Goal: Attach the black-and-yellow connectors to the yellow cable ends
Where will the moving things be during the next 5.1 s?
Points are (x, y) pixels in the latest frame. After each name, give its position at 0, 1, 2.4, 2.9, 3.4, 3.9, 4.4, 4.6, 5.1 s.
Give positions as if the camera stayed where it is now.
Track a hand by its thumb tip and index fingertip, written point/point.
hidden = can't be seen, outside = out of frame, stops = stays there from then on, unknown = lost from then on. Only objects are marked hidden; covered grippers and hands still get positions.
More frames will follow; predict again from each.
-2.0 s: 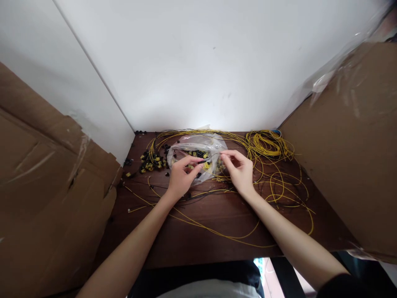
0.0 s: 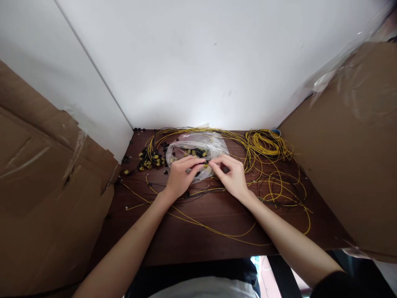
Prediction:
right hand: (212, 164)/(210, 167) (209, 168)/(206, 167) (212, 166)/(207, 160) (215, 161)/(213, 161) (218, 160)/(213, 158) (225, 164)/(228, 160) (221, 159)/(228, 165) (225, 155)/(223, 176) (224, 161)/(224, 179)

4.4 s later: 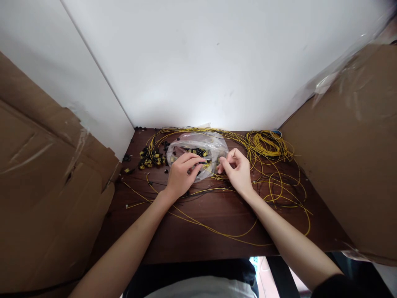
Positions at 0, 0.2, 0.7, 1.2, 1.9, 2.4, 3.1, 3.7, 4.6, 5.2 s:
thin black wire: (210, 160) (210, 160) (209, 161) (206, 160) (208, 158) (205, 160) (203, 151) (201, 151) (201, 148) (203, 139)
left hand: (202, 165)/(207, 162) (202, 165)/(206, 161) (201, 164)/(206, 161) (201, 165)/(206, 162) (200, 163)/(205, 160) (201, 164)/(206, 160) (202, 164)/(200, 155) (202, 169)/(199, 172) (204, 164)/(204, 165) (204, 164)/(207, 161)
right hand: (221, 159)/(228, 165) (226, 155)/(223, 176) (225, 161)/(225, 179) (215, 162)/(212, 160) (219, 157)/(219, 158) (212, 165)/(209, 163) (218, 159)/(216, 160) (218, 159)/(216, 159) (212, 166)/(208, 165) (211, 165)/(209, 165)

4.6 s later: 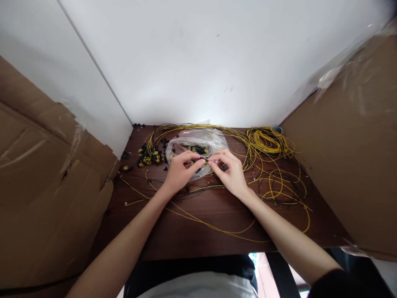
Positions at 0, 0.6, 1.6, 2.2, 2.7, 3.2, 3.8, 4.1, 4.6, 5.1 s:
thin black wire: (200, 145) (202, 136) (200, 138) (203, 142) (204, 143) (201, 146) (201, 150) stops

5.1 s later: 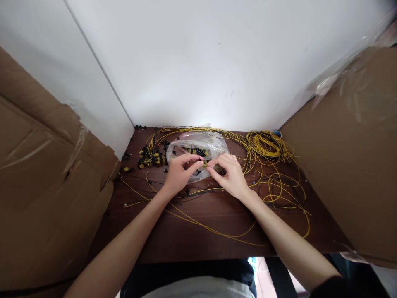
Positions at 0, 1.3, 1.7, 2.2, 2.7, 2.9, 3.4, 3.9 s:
thin black wire: (200, 154) (199, 151) (203, 140) (200, 144) (201, 142) (201, 143) (188, 154) (188, 156)

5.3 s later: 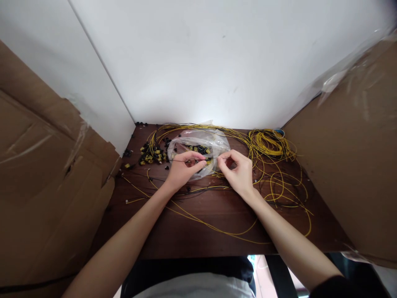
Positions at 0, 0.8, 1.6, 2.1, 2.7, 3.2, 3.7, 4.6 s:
thin black wire: (189, 161) (188, 170) (189, 164) (189, 164) (194, 170) (195, 167) (196, 167) (202, 160)
right hand: (220, 159)/(219, 163) (216, 161)/(215, 164) (220, 157)/(217, 159) (212, 163)/(211, 164) (217, 160)/(215, 161) (214, 162)/(213, 164) stops

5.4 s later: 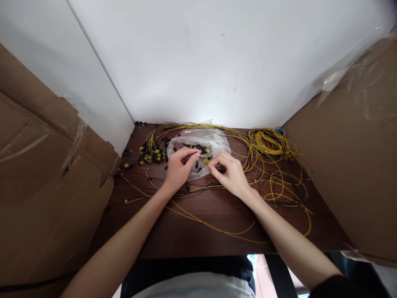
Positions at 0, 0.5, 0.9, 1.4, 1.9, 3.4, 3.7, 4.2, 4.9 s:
thin black wire: (201, 153) (198, 153) (201, 155) (205, 158) (207, 160) (207, 162) (206, 161) (197, 153) (197, 152)
left hand: (199, 154)/(203, 153) (198, 153)/(196, 150) (201, 155)/(201, 153) (206, 161)/(208, 160) (208, 164)/(209, 160) (209, 165)/(209, 163) (209, 166)/(207, 163) (198, 156)/(198, 152) (198, 154)/(198, 152)
right hand: (212, 166)/(211, 170) (209, 170)/(209, 175) (209, 166)/(208, 166) (212, 164)/(209, 165) (213, 163)/(210, 164) (209, 164)/(210, 167) (211, 163)/(208, 164) (203, 183)/(194, 183) (212, 167)/(204, 160)

